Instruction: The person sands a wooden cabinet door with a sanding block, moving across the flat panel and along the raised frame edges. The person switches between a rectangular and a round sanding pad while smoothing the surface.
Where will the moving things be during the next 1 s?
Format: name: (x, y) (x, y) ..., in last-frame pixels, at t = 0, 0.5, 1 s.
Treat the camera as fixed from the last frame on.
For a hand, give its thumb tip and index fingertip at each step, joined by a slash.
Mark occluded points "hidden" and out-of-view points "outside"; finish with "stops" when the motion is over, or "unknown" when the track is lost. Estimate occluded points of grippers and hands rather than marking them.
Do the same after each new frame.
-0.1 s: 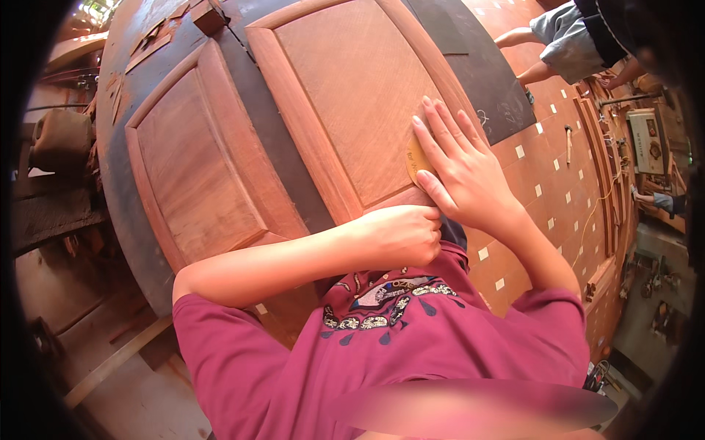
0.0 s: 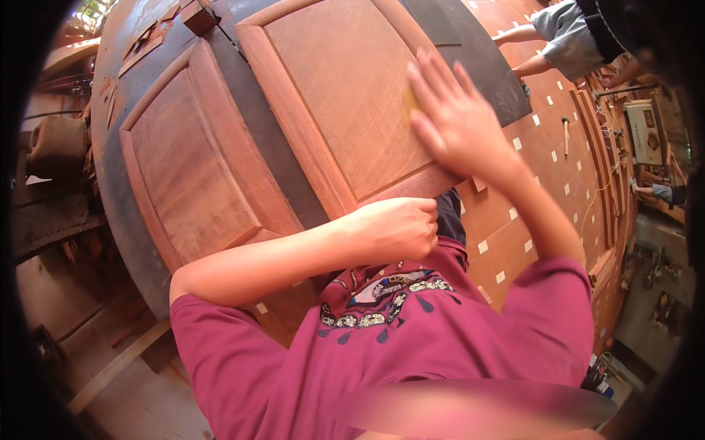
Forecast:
round yellow sanding pad: (415, 100) (406, 44) (465, 135)
right hand: (419, 111)/(417, 64) (411, 61)/(410, 29) (463, 140)/(474, 102)

